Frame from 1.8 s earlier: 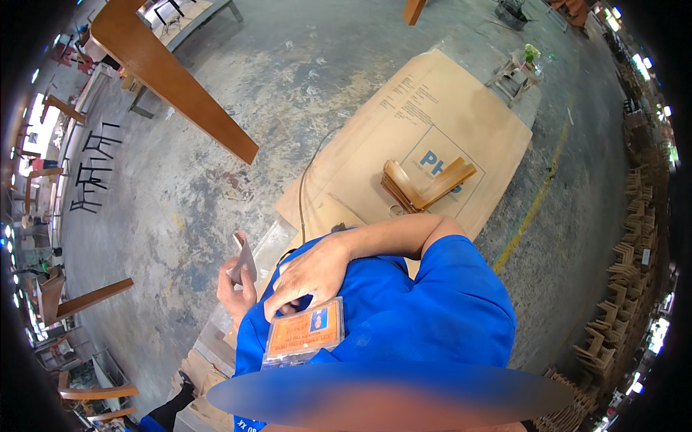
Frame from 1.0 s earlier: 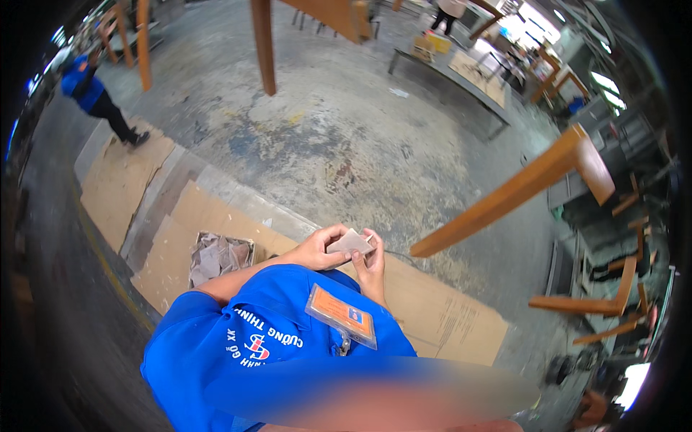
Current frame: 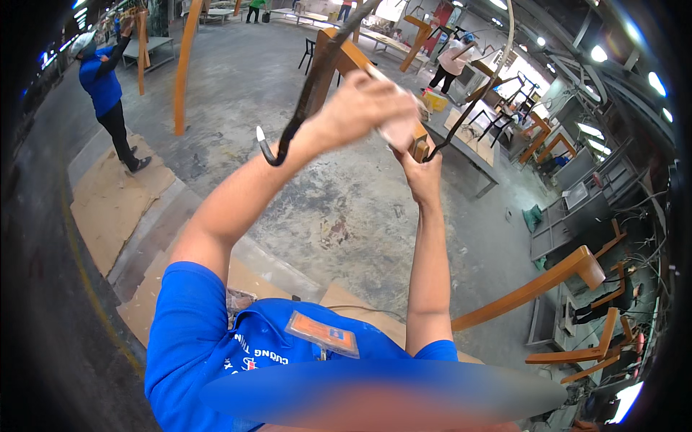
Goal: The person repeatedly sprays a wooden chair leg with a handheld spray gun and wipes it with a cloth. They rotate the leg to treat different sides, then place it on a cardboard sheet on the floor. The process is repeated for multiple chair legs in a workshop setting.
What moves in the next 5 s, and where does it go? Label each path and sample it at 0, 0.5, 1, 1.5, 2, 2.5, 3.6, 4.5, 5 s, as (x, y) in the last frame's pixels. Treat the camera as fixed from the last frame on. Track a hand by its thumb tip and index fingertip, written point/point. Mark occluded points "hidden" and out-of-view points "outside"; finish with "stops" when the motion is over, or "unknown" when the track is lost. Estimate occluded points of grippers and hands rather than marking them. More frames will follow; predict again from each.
folded sandpaper sheet: (398, 121) (349, 54) (389, 112) (394, 104) (383, 69) (355, 207) (296, 304) (413, 265) (402, 252)
L-shaped wooden chair leg: (344, 56) (355, 70) (345, 44) (344, 46) (375, 97) (400, 155) (462, 263) (482, 220) (471, 222)
left hand: (384, 104)/(420, 97) (335, 59)/(361, 48) (382, 113)/(406, 102) (383, 100)/(401, 91) (374, 86)/(390, 63) (358, 217)/(355, 188) (296, 309)/(297, 298) (416, 274)/(420, 258) (402, 255)/(401, 256)
right hand: (395, 141)/(404, 127) (382, 132)/(394, 117) (395, 138)/(406, 124) (416, 150)/(428, 138) (442, 177)/(437, 153) (379, 189)/(377, 174) (465, 272)/(442, 236) (435, 265)/(438, 255) (424, 271)/(420, 261)

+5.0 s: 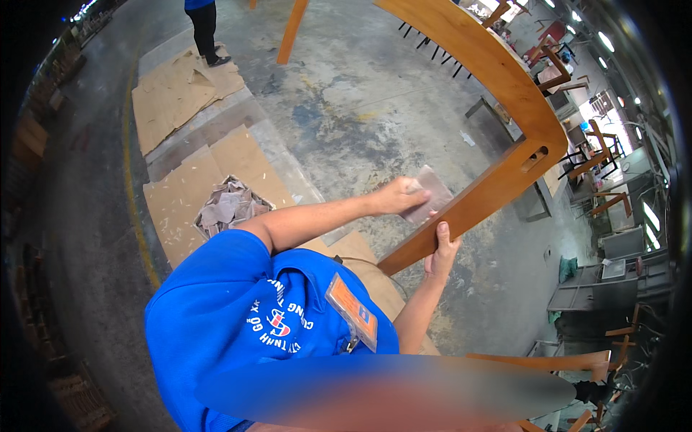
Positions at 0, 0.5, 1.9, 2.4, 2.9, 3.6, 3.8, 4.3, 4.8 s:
folded sandpaper sheet: (427, 195) (455, 228) (463, 235) (469, 243) (471, 246) (460, 256) (446, 264) (449, 277) (405, 181)
air spray gun with hose: hidden (285, 230) (418, 58) (446, 151) (340, 230) (442, 152) (388, 217) (371, 240) (322, 216)
L-shaped wooden chair leg: (508, 178) (534, 219) (533, 208) (531, 224) (531, 235) (546, 235) (548, 251) (558, 269) (546, 116)
left hand: (426, 198)/(425, 203) (285, 230)/(295, 240) (430, 69)/(418, 87) (437, 172)/(436, 168) (327, 223)/(324, 217) (439, 160)/(428, 163) (384, 223)/(384, 217) (366, 247)/(368, 252) (325, 227)/(326, 223)
right hand: (442, 221)/(442, 211) (471, 247)/(468, 242) (471, 258)/(467, 253) (471, 263)/(470, 260) (473, 268)/(471, 265) (456, 274)/(456, 275) (443, 281)/(446, 280) (447, 291)/(448, 292) (414, 197)/(407, 190)

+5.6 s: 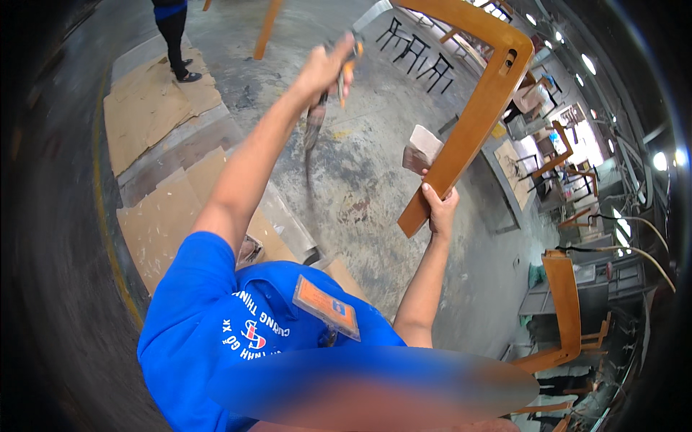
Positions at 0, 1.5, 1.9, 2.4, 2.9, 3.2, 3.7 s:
folded sandpaper sheet: (422, 150) (331, 91) (369, 113) (408, 139) (405, 143) (394, 213) (401, 323)
air spray gun with hose: (344, 56) (249, 161) (374, 115) (215, 251) (223, 243) (239, 257) hidden
L-shaped wooden chair leg: (484, 106) (427, 61) (477, 95) (495, 133) (494, 140) (471, 120) (471, 120)
left hand: (366, 51)/(357, 75) (264, 175)/(256, 165) (383, 133)/(371, 105) (222, 261)/(224, 256) (226, 256)/(233, 249) (241, 268)/(251, 261) (293, 285)/(302, 279)
right hand: (425, 182)/(429, 172) (338, 112)/(348, 107) (381, 130)/(395, 131) (411, 155)/(425, 154) (407, 161)/(420, 159) (393, 228)/(398, 223) (402, 336)/(403, 332)

